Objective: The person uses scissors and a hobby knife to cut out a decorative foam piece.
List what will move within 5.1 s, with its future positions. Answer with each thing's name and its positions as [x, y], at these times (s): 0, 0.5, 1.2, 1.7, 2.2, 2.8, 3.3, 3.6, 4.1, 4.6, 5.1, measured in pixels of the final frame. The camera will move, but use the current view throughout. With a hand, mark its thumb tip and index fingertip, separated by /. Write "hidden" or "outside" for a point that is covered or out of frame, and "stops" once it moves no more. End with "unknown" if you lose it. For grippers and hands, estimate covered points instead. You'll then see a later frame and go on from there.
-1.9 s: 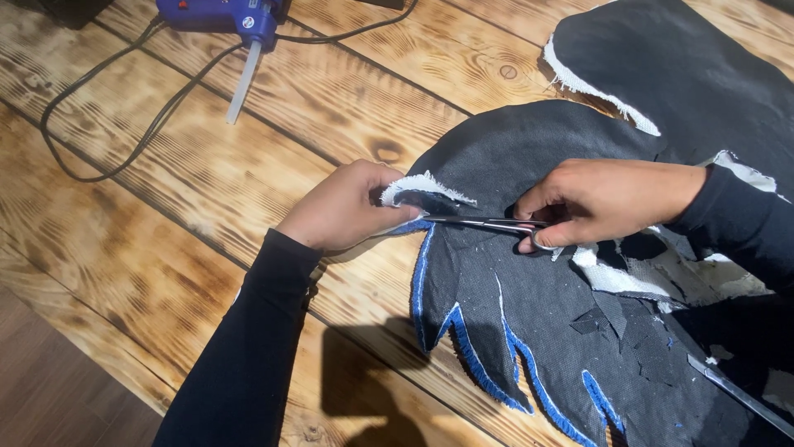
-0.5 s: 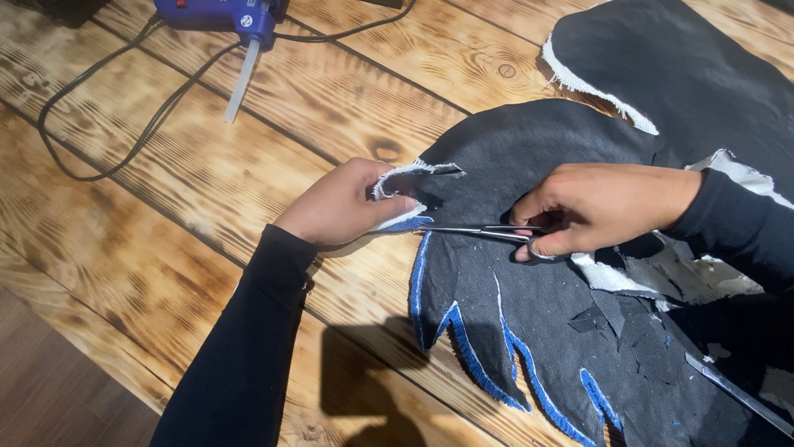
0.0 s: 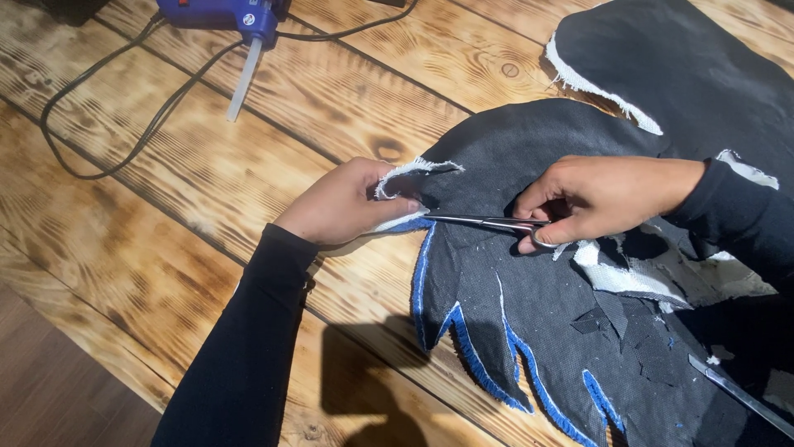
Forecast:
right hand: [530, 252]/[532, 248] [521, 263]/[518, 249] [527, 252]/[511, 243] [530, 247]/[516, 234] [529, 250]/[513, 240] [526, 251]/[514, 238] [525, 245]/[518, 230] [529, 248]/[516, 235] [534, 244]/[521, 240] [531, 243]/[517, 232] [528, 245]/[517, 240]

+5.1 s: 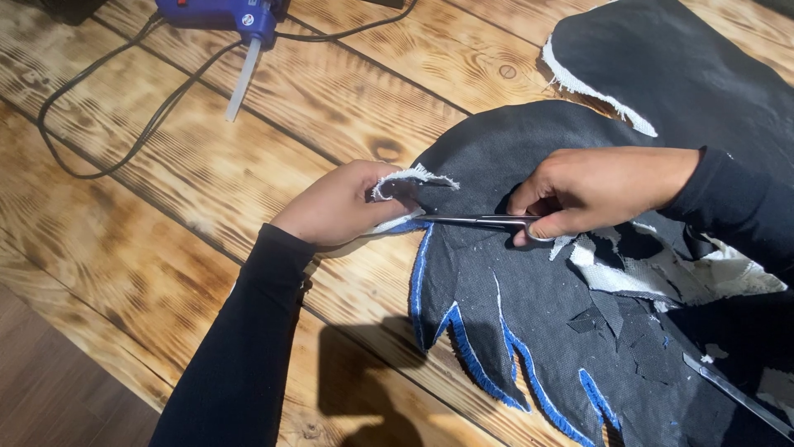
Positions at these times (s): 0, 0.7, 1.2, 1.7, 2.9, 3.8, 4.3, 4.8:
small metal scissors: [484, 220] [485, 218] [485, 216] [484, 217] [483, 214] [495, 224] [506, 229] [500, 236]
black wing-shaped foam piece with blue trim: [533, 274] [532, 273] [533, 273] [534, 275] [534, 273] [539, 279] [541, 294] [539, 285]
left hand: [412, 211]/[421, 201] [414, 210]/[424, 197] [414, 214]/[421, 203] [409, 218]/[406, 207] [409, 205]/[393, 161] [410, 210]/[395, 168] [403, 239]/[382, 162] [404, 229]/[410, 217]
right hand: [523, 245]/[512, 239] [523, 246]/[515, 237] [520, 241]/[521, 231] [521, 245]/[521, 232] [526, 238]/[518, 228] [529, 244]/[503, 220] [553, 260]/[535, 230] [546, 271]/[529, 254]

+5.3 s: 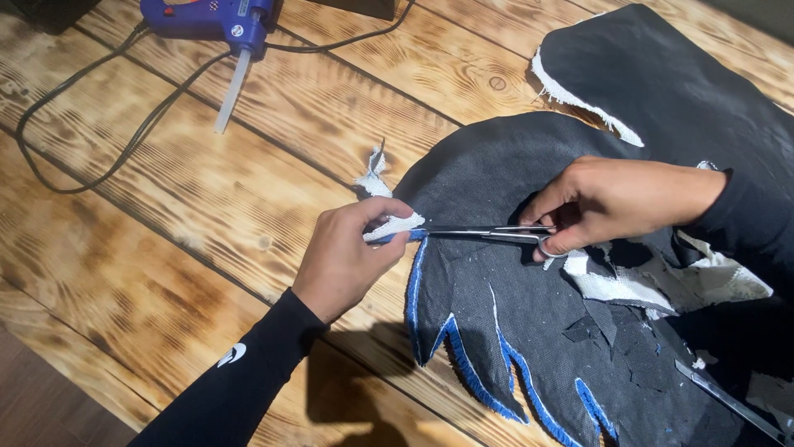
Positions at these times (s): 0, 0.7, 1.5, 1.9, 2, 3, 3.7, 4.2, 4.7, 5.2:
small metal scissors: [493, 232] [483, 229] stops
right hand: [540, 265]/[512, 238] [528, 250]/[501, 236] [522, 236]/[511, 225] [519, 248]/[507, 233] [522, 242]/[510, 231] [523, 239]/[507, 227] [523, 242]/[509, 231] [521, 242]/[504, 231] stops

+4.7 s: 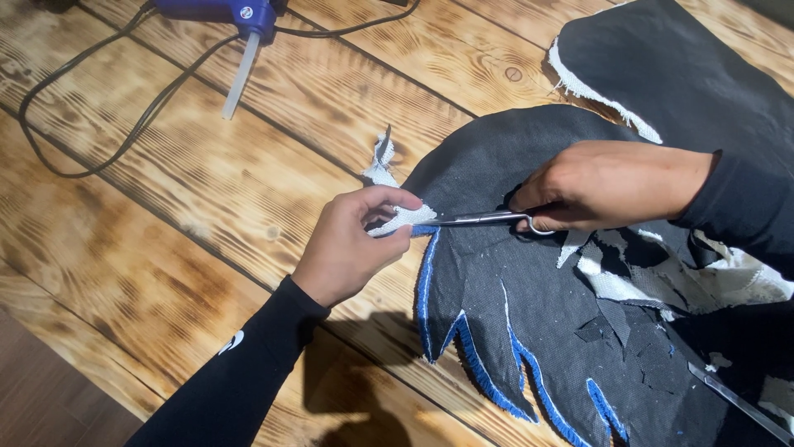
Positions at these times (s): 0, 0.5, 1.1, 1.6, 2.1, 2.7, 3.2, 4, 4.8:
left hand: [414, 233]/[419, 209] [414, 232]/[421, 210] [409, 227]/[419, 210] [409, 215]/[415, 200] [409, 214]/[416, 203] [409, 218]/[408, 189] stops
right hand: [530, 235]/[513, 220] [529, 238]/[511, 221] [533, 246]/[521, 234] [539, 244]/[513, 234] stops

